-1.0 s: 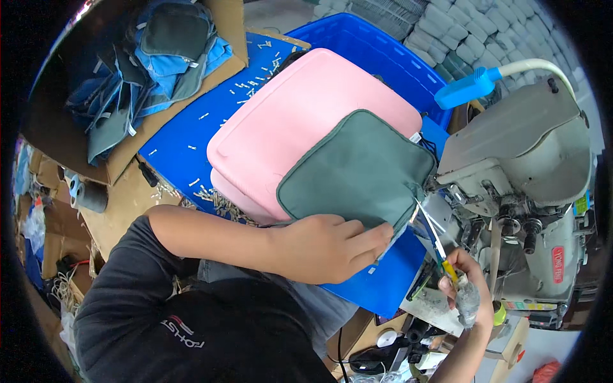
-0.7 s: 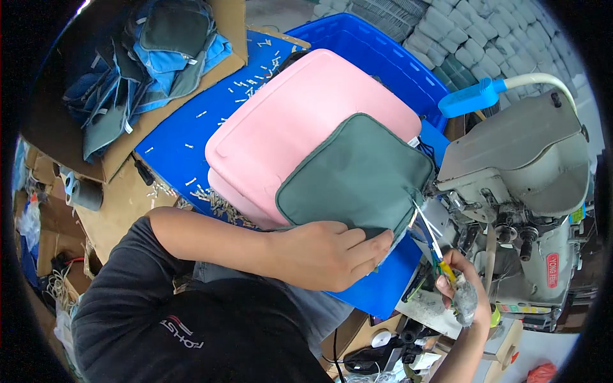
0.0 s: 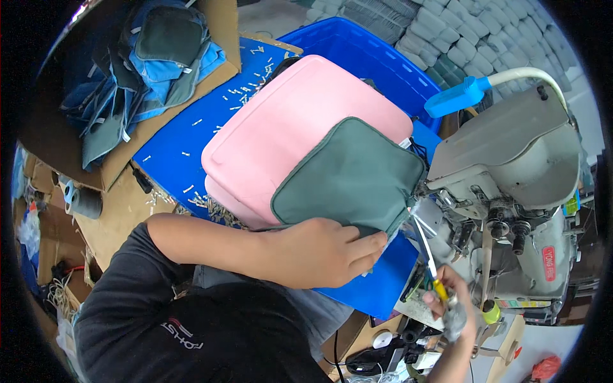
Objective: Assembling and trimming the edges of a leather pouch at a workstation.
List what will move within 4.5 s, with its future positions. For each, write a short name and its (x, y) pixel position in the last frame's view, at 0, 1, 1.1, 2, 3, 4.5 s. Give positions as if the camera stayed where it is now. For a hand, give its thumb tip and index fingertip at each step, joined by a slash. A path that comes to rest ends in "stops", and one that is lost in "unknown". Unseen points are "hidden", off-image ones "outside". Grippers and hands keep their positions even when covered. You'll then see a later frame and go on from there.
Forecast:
dark green leather pouch panel: (348, 178) (351, 189) (351, 189) (354, 195) (348, 191) (351, 195)
yellow and green handled scissors: (436, 279) (365, 279) stops
left hand: (351, 265)/(374, 249) (399, 209)/(383, 219) (399, 210)/(383, 220) (403, 210)/(399, 201) (402, 203)/(405, 186) (400, 210)/(388, 216)
right hand: (415, 294)/(435, 284) (400, 226)/(406, 219) (399, 229)/(405, 221) (401, 227)/(403, 219) (409, 217)/(414, 216) (403, 215)/(393, 216)

